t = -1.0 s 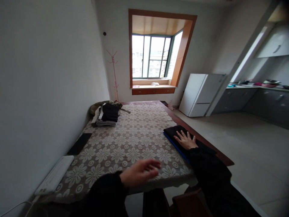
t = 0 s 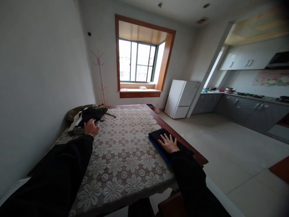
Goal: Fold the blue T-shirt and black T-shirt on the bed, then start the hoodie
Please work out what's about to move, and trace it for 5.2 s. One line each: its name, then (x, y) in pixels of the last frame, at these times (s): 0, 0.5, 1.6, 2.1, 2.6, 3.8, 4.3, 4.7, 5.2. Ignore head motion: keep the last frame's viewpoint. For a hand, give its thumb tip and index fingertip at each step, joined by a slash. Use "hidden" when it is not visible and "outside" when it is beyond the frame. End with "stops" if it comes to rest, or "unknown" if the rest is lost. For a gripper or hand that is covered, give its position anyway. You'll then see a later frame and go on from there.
black T-shirt with red logo and white trim: (89, 116) (119, 162) (130, 172) (139, 170) (132, 174) outside (115, 204) (113, 193) (111, 182)
left hand: (98, 124)/(96, 120) (113, 194)/(119, 181) (100, 180)/(103, 175) (113, 162)/(118, 162) (110, 170)/(112, 166) unknown

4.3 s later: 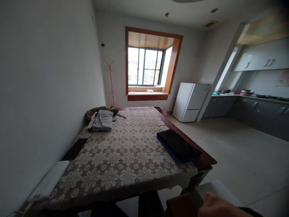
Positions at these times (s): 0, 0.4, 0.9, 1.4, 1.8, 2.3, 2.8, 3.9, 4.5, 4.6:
black T-shirt with red logo and white trim: (132, 183) (129, 176) (126, 168) (123, 172) (124, 175) (125, 175) (127, 173) stops

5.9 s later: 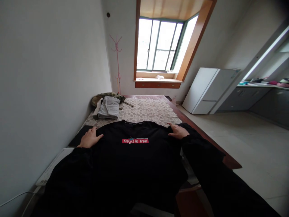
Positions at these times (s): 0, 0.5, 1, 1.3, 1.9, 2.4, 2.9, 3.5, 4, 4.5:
black T-shirt with red logo and white trim: (135, 163) (135, 167) (135, 168) (135, 168) (135, 169) (136, 169) (136, 166) (136, 163) stops
left hand: (102, 134)/(97, 129) (94, 153)/(89, 150) (89, 158)/(88, 154) (93, 167)/(90, 158) (86, 155)/(93, 148) (117, 156)/(121, 152) (123, 132)/(128, 128) (109, 129)/(111, 130) (106, 128)/(106, 128) (120, 125)/(118, 124)
right hand: (169, 133)/(167, 124) (177, 155)/(178, 149) (180, 157)/(178, 152) (182, 157)/(180, 149) (188, 155)/(183, 153) (156, 161)/(152, 155) (156, 131)/(151, 128) (158, 129)/(159, 129) (162, 128)/(162, 128) (152, 126)/(152, 124)

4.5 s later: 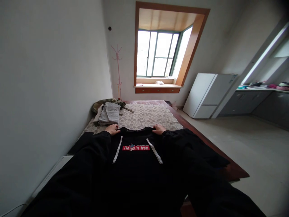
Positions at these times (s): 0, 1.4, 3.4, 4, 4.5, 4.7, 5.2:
black T-shirt with red logo and white trim: (137, 169) (137, 170) (138, 188) (139, 178) (140, 170) (137, 157) (135, 157)
right hand: (153, 131)/(153, 130) (148, 134)/(146, 128) outside unknown

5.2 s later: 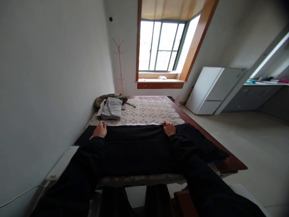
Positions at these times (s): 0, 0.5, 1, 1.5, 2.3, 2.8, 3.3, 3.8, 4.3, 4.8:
black T-shirt with red logo and white trim: (136, 149) (136, 149) (138, 150) (138, 151) (139, 154) (140, 156) (140, 142) stops
left hand: (106, 125)/(103, 123) (101, 153)/(92, 141) (93, 168)/(86, 155) (90, 170)/(87, 155) (91, 186)/(92, 179) (80, 186)/(83, 184) (96, 134)/(96, 131) (109, 131)/(110, 128) (139, 139)/(139, 131) (139, 139)/(139, 131)
right hand: (163, 123)/(163, 122) (177, 157)/(179, 152) (187, 167)/(187, 164) (188, 171)/(188, 166) (190, 180)/(187, 170) (202, 181)/(198, 178) (180, 130)/(178, 129) (169, 131)/(168, 128) (140, 138)/(140, 131) (140, 138)/(141, 130)

